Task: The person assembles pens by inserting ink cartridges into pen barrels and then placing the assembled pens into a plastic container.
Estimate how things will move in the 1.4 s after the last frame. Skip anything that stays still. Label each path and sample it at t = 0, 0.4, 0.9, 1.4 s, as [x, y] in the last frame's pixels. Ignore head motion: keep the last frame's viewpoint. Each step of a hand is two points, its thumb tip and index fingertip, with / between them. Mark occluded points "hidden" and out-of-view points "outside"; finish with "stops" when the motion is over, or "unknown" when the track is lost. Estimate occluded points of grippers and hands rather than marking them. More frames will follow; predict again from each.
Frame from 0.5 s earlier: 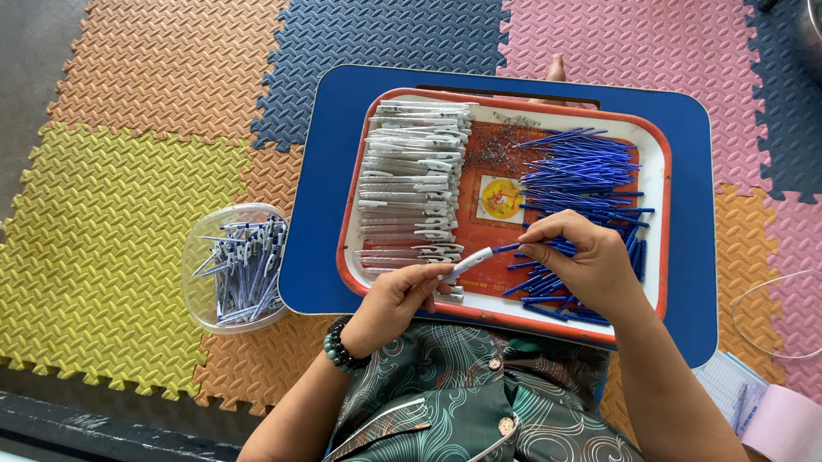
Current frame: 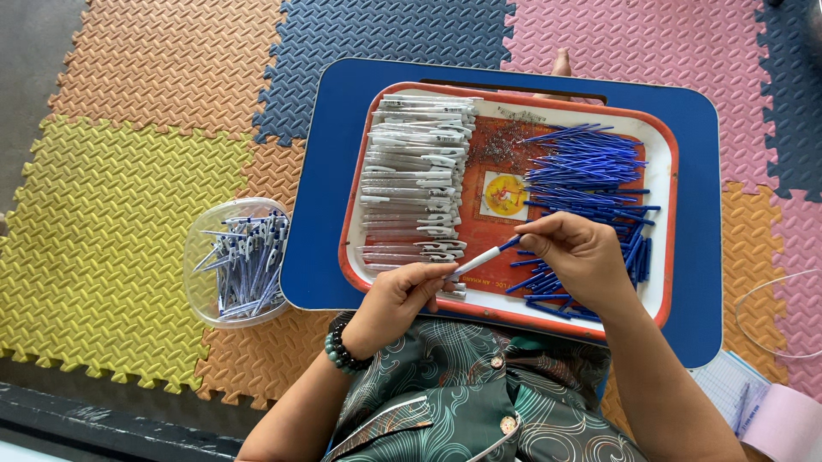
white pen barrel: [467, 266] [468, 270] [465, 271] [292, 208]
left hand: [441, 282]/[457, 266] [440, 287]/[457, 273] [437, 290]/[452, 274] [279, 232]/[292, 216]
right hand: [520, 238]/[518, 231] [504, 250]/[501, 244] [501, 248]/[496, 247] [512, 202]/[511, 201]

